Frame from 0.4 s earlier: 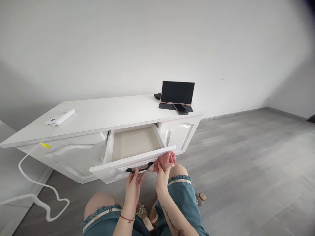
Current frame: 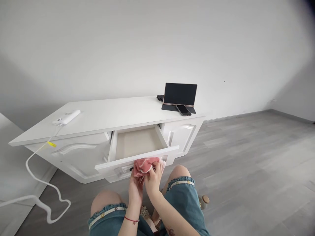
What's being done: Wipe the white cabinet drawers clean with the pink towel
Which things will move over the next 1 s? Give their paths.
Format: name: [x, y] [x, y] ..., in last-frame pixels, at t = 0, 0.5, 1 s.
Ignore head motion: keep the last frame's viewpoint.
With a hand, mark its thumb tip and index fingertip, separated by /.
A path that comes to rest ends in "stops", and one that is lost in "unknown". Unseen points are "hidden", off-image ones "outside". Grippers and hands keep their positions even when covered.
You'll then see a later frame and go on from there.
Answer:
pink towel: [145, 166] [149, 169] [152, 171]
left hand: [135, 170]/[139, 168] [139, 169]/[140, 169] [140, 168]/[137, 175]

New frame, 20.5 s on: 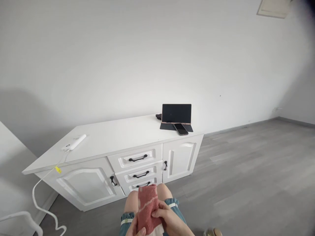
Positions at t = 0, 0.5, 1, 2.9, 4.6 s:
pink towel: [149, 209] [147, 207] [149, 218] [161, 175] [177, 166]
white drawer with black handle: [137, 157] [137, 157] [137, 157] [136, 155] [138, 183]
right hand: [153, 215]/[149, 207] [148, 210]/[143, 204] unknown

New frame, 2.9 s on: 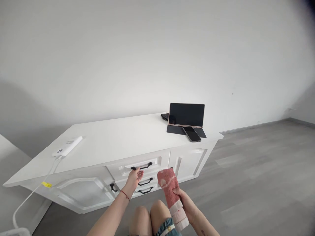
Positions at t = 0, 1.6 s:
pink towel: [172, 195] [195, 189]
white drawer with black handle: [140, 165] [143, 206]
left hand: [140, 168]/[138, 168] [143, 208]/[141, 211]
right hand: [173, 192]/[172, 195] [190, 190]/[190, 179]

